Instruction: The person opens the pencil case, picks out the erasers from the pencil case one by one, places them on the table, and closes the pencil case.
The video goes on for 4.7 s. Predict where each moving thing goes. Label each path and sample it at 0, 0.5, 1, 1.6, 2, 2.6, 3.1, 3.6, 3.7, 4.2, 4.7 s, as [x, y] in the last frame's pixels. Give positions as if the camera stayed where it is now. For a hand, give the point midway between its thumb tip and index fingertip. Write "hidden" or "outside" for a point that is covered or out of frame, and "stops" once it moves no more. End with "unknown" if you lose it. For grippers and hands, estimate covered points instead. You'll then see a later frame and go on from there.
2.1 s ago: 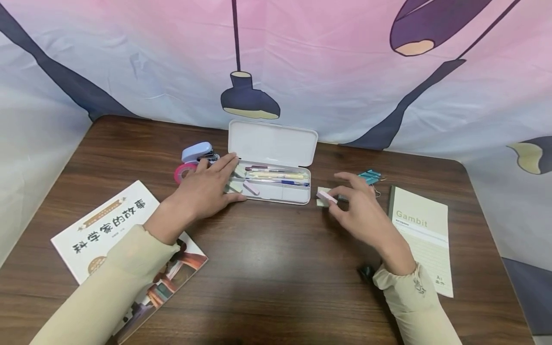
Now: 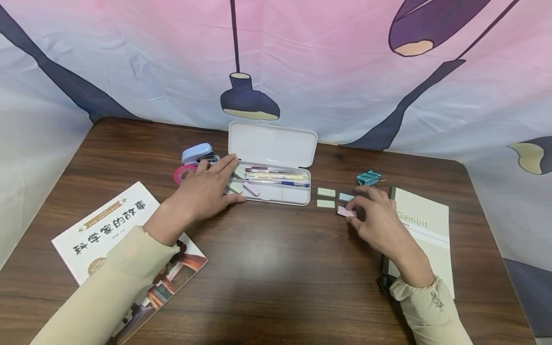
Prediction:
lilac eraser: [251, 189] [251, 189] [251, 189] [251, 189] [251, 189] [250, 189] [250, 189] [251, 187] [251, 186] [268, 191] [302, 201]
right hand: [341, 215] [341, 215] [340, 218] [291, 199] [256, 191] [247, 190] [246, 192] [247, 191] [248, 190] [266, 194] [300, 204]

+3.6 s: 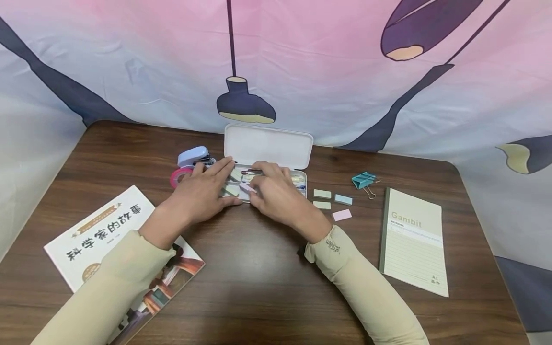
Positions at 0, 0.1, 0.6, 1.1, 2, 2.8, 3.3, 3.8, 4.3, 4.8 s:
lilac eraser: [248, 189] [248, 188] [265, 193] [298, 202] [321, 217] [321, 219] [322, 221] [321, 222] hidden hidden
right hand: [243, 193] [244, 193] [262, 196] [297, 206] [320, 221] [320, 222] [319, 225] [319, 226] [291, 210] [247, 191]

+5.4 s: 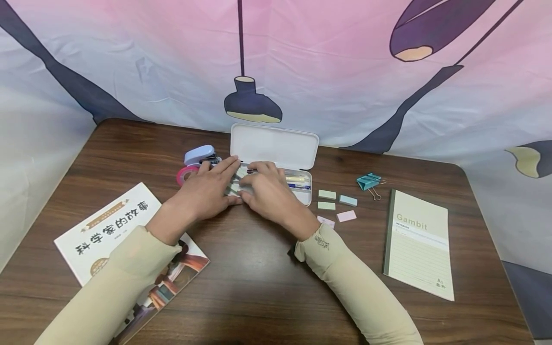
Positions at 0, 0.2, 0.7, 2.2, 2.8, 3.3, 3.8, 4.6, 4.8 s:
light green eraser: [235, 189] [235, 188] [236, 188] [292, 198] [335, 217] [348, 227] [349, 229] stops
right hand: [232, 188] [232, 189] [231, 191] [290, 202] [333, 223] [348, 231] [347, 234] [346, 237] [346, 239]

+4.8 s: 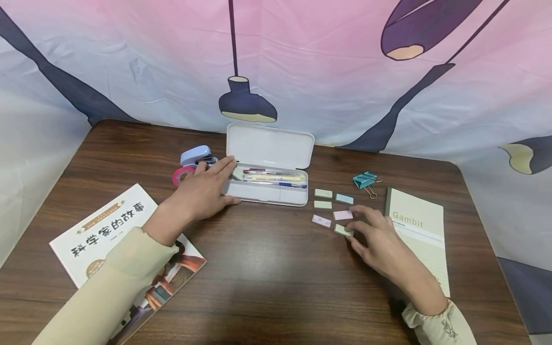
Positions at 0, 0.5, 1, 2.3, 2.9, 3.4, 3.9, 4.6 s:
pale grey-white eraser: hidden hidden hidden [238, 172] [238, 172] [238, 172] [239, 171] [262, 183]
right hand: [342, 238] [343, 237] [331, 228] [239, 178] [237, 181] [237, 183] [237, 182] [264, 190]

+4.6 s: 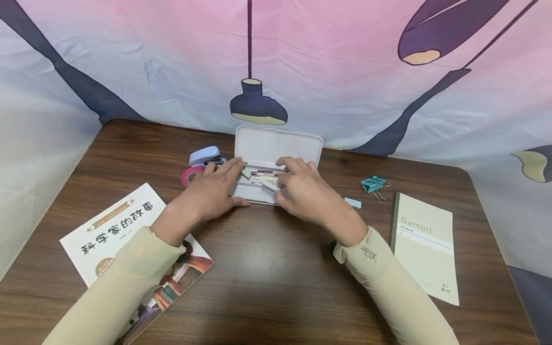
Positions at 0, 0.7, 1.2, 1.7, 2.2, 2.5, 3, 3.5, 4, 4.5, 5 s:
pale grey-white eraser: [270, 185] [308, 219] [328, 237] [328, 238] [327, 242] stops
right hand: [272, 192] [312, 225] [332, 246] [331, 248] [330, 249] [330, 250] [330, 251] [325, 244] [291, 202] [258, 178] [244, 175]

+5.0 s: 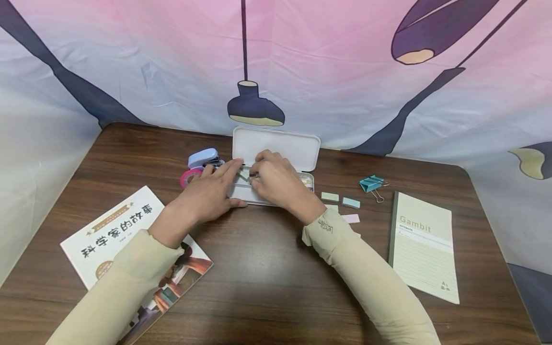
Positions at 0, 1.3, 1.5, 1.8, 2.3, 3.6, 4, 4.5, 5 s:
light green eraser: [244, 174] [250, 173] [258, 176] [276, 188] [312, 219] [345, 251] stops
right hand: [243, 176] [250, 177] [258, 180] [276, 192] [314, 224] [348, 259] [350, 260] [346, 264] [347, 264]

